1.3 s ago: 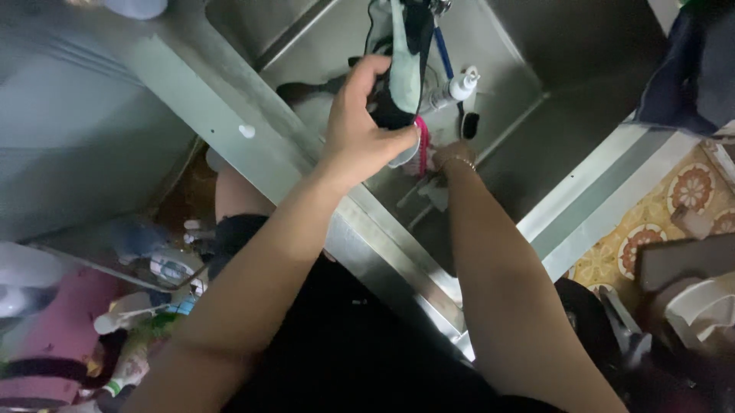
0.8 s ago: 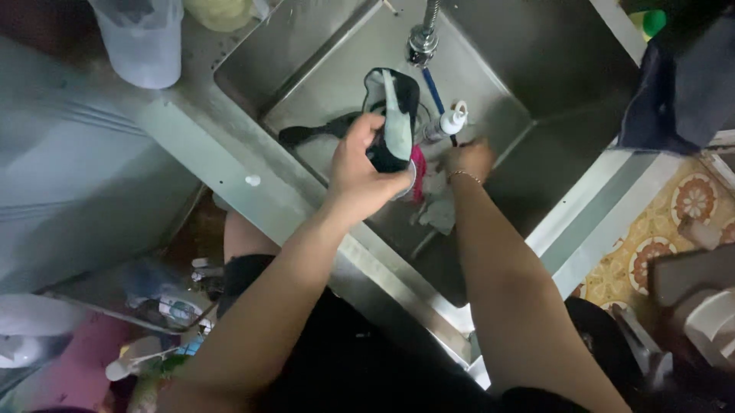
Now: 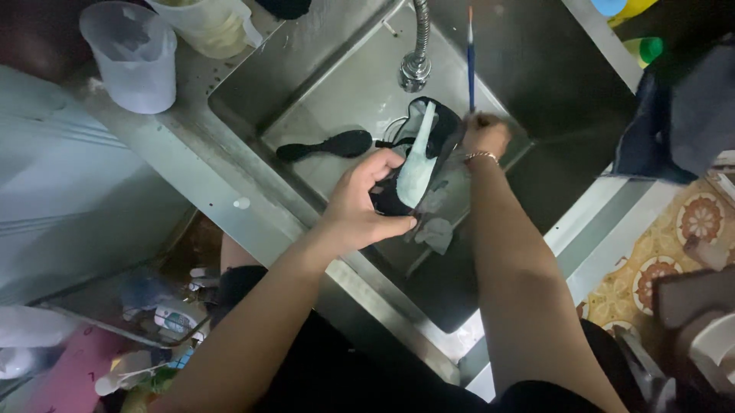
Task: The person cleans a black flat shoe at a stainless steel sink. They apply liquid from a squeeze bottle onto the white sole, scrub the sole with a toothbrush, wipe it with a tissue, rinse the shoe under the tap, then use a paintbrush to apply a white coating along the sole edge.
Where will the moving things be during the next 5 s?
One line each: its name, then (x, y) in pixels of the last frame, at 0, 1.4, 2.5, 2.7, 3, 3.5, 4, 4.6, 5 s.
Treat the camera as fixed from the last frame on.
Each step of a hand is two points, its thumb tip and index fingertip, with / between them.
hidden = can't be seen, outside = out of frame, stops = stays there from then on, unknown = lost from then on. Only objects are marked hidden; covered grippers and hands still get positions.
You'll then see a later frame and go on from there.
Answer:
black flat shoe with white sole: (417, 156) (438, 222) (424, 375) (424, 373) (421, 368) stops
blue paintbrush with orange bristles: (471, 71) outside outside outside outside outside outside outside outside
left hand: (415, 221)/(407, 171) (408, 283)/(432, 227) outside/(443, 402) outside/(444, 401) outside/(431, 389) outside/(430, 387) outside/(430, 387) outside/(427, 381) outside/(425, 381)
right hand: (472, 123)/(472, 127) (570, 245)/(577, 249) (466, 398)/(479, 401) (465, 394)/(478, 397) stops

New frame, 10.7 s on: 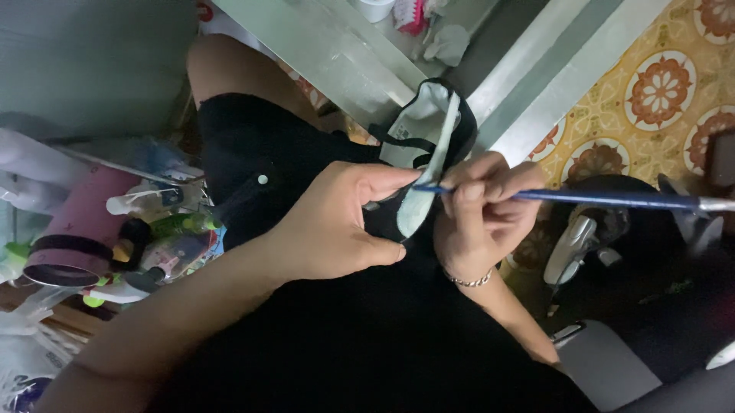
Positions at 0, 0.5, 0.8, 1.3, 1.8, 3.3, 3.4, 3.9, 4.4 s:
right hand: (474, 181)/(495, 191) (459, 188)/(490, 194) (453, 191)/(484, 199) (450, 193)/(483, 201) (450, 193)/(481, 202) (456, 188)/(492, 193) (457, 185)/(490, 194) (454, 186)/(488, 192) (452, 188)/(482, 197)

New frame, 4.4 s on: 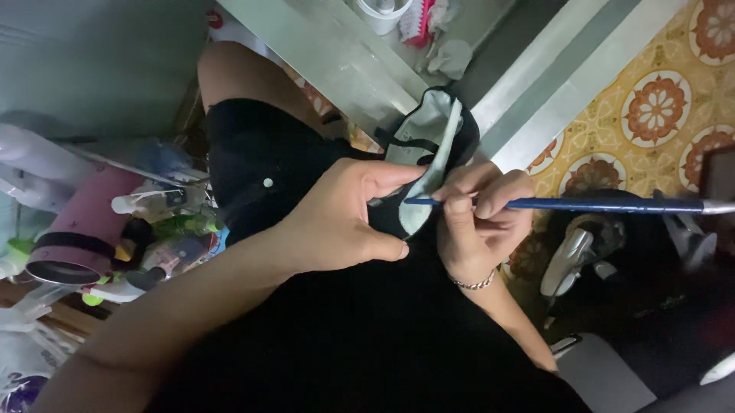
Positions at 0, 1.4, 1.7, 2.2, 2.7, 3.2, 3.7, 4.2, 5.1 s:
black flat shoe with white sole: (425, 161) (424, 159) (425, 159) (424, 159) (426, 159) (425, 157) (425, 158) (425, 152) (392, 136)
blue paintbrush with orange bristles: (580, 204) (579, 203) (580, 201) (581, 199) (582, 202) (583, 202) (586, 201) (614, 190) outside
left hand: (404, 251)/(447, 178) (402, 248)/(443, 177) (404, 247)/(445, 180) (403, 248)/(445, 181) (401, 248)/(440, 174) (401, 250)/(439, 175) (401, 250)/(440, 174) (401, 246)/(432, 161) (379, 221)/(380, 141)
right hand: (459, 193)/(487, 202) (455, 195)/(485, 203) (448, 197)/(482, 201) (451, 191)/(484, 202) (466, 186)/(493, 196) (475, 177)/(498, 192) (479, 173)/(500, 191) (513, 158)/(532, 177) outside

